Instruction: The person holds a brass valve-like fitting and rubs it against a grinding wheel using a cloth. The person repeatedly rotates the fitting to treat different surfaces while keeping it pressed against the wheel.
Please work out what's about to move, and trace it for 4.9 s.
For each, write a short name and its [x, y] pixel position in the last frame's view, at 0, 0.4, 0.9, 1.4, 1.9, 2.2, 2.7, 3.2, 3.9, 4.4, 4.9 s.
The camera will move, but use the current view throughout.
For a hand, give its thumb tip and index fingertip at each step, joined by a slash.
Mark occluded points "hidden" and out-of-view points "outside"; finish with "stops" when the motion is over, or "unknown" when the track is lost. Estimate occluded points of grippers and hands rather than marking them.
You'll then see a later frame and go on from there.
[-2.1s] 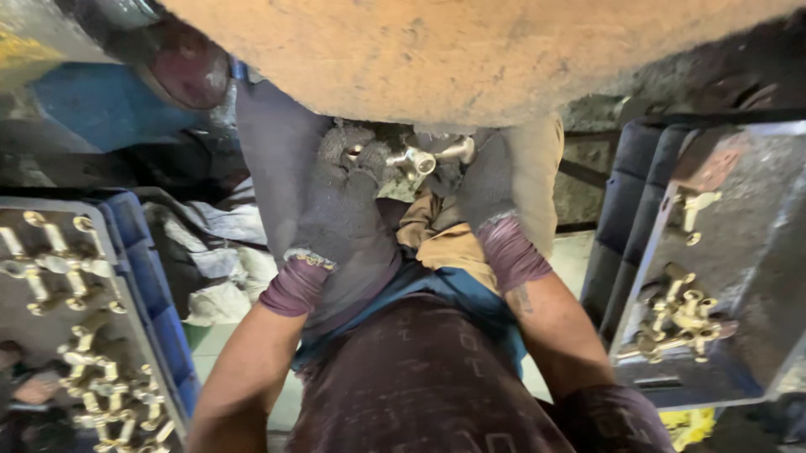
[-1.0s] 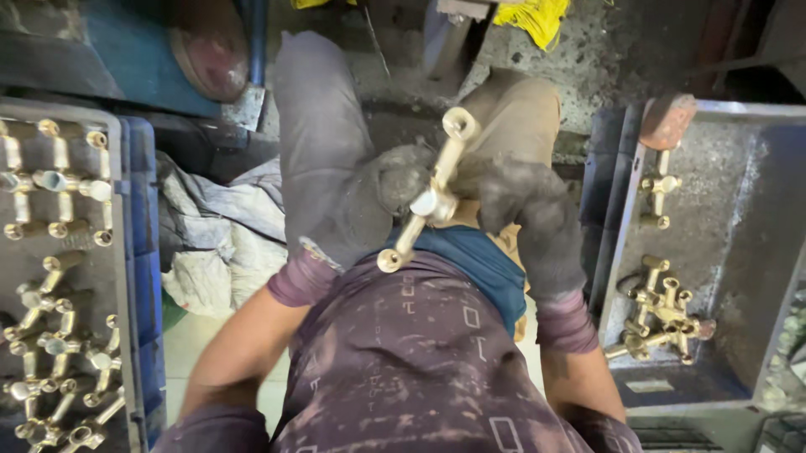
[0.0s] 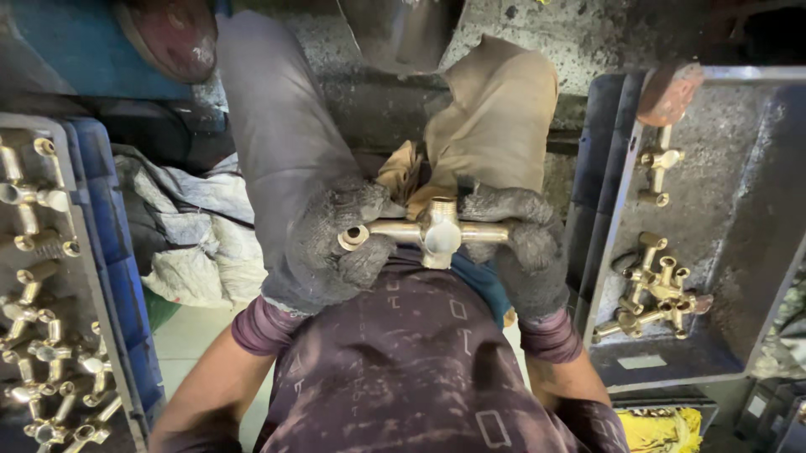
brass valve fitting: [440, 234] [410, 110] [423, 115] [436, 104] [425, 80] [424, 114] [411, 109] [409, 91] [468, 270] [458, 276] [443, 217]
left hand: [387, 238]/[380, 203] [353, 100]/[341, 77] [367, 78]/[376, 63] [384, 58]/[393, 54] [364, 61]/[376, 51] [368, 108]/[366, 78] [359, 90]/[360, 77] [347, 115]/[349, 89] [401, 204]/[405, 177] [388, 226]/[393, 199] [376, 189]/[386, 161]
right hand: [509, 227]/[482, 212] [468, 99]/[457, 100] [438, 128]/[465, 108] [457, 130]/[490, 93] [438, 118]/[478, 71] [447, 117]/[468, 92] [447, 108]/[456, 102] [470, 54]/[452, 58] [519, 308]/[503, 267] [508, 309]/[493, 268] [489, 223]/[485, 205]

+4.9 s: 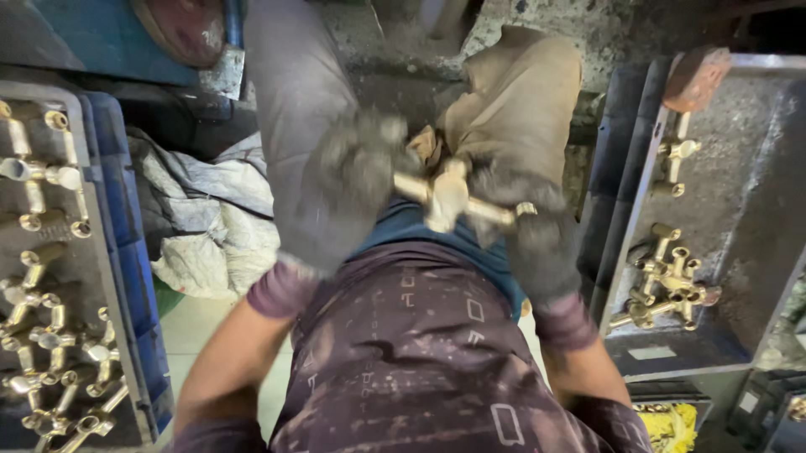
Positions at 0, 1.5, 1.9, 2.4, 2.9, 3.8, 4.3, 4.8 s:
brass valve fitting: [448, 196] [431, 49] [440, 209] [472, 255] [462, 207] [426, 97] [427, 101] [428, 69]
left hand: [381, 164]/[392, 135] [393, 44]/[403, 1] [380, 184]/[381, 157] [416, 267]/[417, 231] [436, 266]/[420, 201] [403, 57]/[392, 32] [342, 54]/[359, 35] [378, 39]/[371, 5]
right hand: [495, 204]/[490, 187] [463, 73]/[500, 32] [507, 225]/[513, 190] [538, 265]/[524, 230] [464, 178]/[482, 139] [426, 103]/[418, 79] [465, 70]/[443, 91] [481, 61]/[451, 74]

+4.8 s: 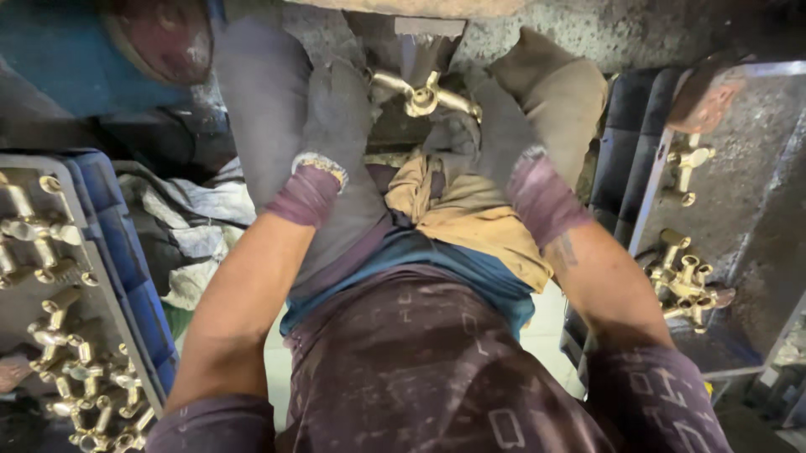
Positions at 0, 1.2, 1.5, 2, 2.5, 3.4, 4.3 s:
brass valve fitting: [424, 97] [460, 223] [440, 129] [432, 128] [425, 116] [476, 295] [432, 242]
left hand: [372, 71]/[362, 34] [409, 241]/[396, 192] [372, 106]/[366, 76] [362, 114]/[362, 82] [357, 125]/[354, 89] [461, 403]/[467, 350] [362, 201]/[379, 181]
right hand: [478, 87]/[449, 101] [496, 206]/[489, 195] [490, 137]/[487, 115] [480, 109]/[473, 123] [463, 90]/[457, 119] [468, 261]/[456, 241] [516, 282]/[487, 255]

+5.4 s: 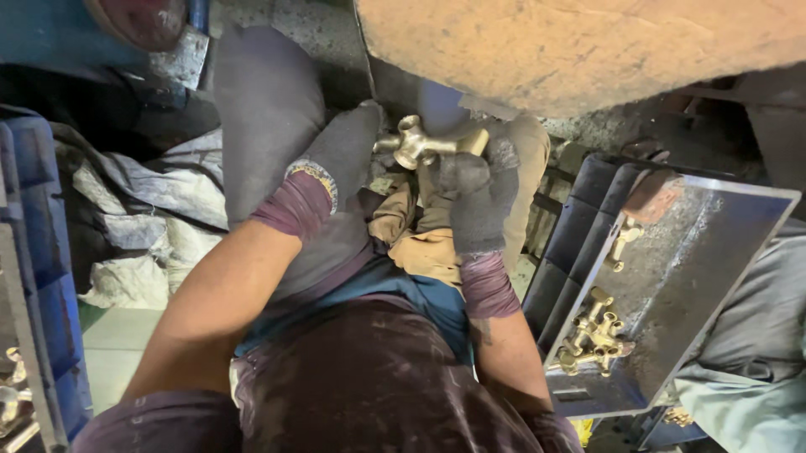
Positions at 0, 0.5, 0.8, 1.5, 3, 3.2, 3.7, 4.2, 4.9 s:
brass valve fitting: [413, 143] [407, 139] [402, 129] [404, 171] [407, 191] [413, 297] [419, 340] [449, 344] [457, 335]
left hand: [376, 156]/[376, 128] [366, 145]/[370, 136] [347, 101]/[369, 122] [329, 173]/[332, 144] [348, 156]/[367, 166] [347, 261]/[360, 254] [369, 321]/[378, 291] [387, 363]/[405, 326] [390, 354]/[409, 313]
right hand: [469, 156]/[478, 135] [457, 153]/[473, 130] [423, 147]/[447, 122] [475, 175]/[485, 150] [449, 187]/[483, 162] [464, 320]/[484, 301] [492, 379]/[473, 344] [481, 352]/[499, 318] [487, 335]/[492, 309]

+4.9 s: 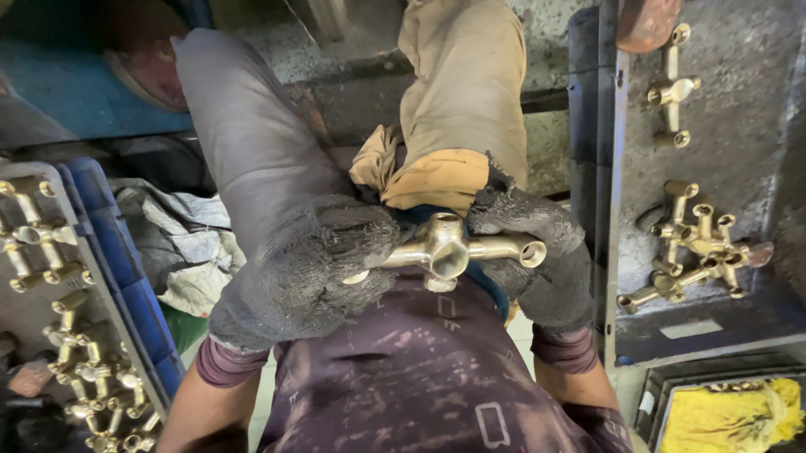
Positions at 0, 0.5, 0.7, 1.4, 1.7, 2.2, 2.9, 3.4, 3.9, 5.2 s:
brass valve fitting: [445, 250] [422, 243] [422, 230] [433, 175] [420, 113] [425, 76] [427, 84] [409, 73] [445, 177] [440, 152]
left hand: [365, 281]/[368, 229] [337, 292]/[340, 239] [323, 265]/[335, 212] [331, 172]/[332, 141] [315, 113]/[318, 78] [338, 85]/[334, 31] [336, 115]/[338, 81] [324, 113]/[332, 90] [325, 148]/[335, 133] [352, 148]/[367, 142]
right hand: [492, 249]/[490, 218] [438, 244]/[440, 208] [435, 250]/[435, 217] [453, 176]/[443, 161] [442, 88]/[441, 88] [431, 63]/[451, 31] [479, 20]/[446, 43] [452, 30]/[433, 58] [458, 182]/[465, 157] [343, 127]/[342, 101]

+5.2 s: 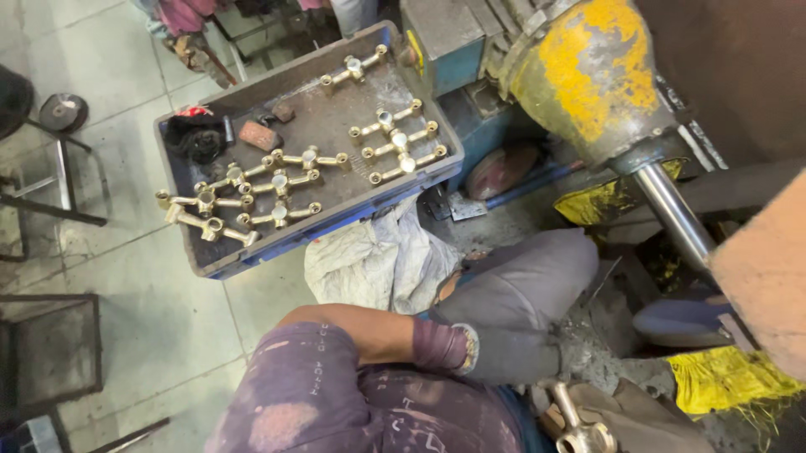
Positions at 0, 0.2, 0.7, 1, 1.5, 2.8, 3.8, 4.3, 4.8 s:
brass valve fitting: [583, 435] [586, 441] [602, 374] [616, 374] [597, 372] outside outside stops
brass valve fitting: hidden hidden hidden hidden hidden hidden [595, 354] [604, 315] [586, 299]
left hand: [553, 365]/[563, 375] [561, 377]/[565, 382] [617, 311]/[614, 328] [634, 298]/[634, 302] [590, 313]/[611, 306] [564, 354]/[578, 342] [568, 325]/[582, 300] [600, 282]/[610, 271] [536, 262]/[563, 248]
right hand: [590, 376]/[613, 372] [604, 430]/[628, 427] [679, 435]/[687, 429] [707, 417]/[701, 414] [652, 391]/[677, 395] outside [651, 416]/[647, 392] [611, 352]/[635, 350] [637, 344]/[620, 351]

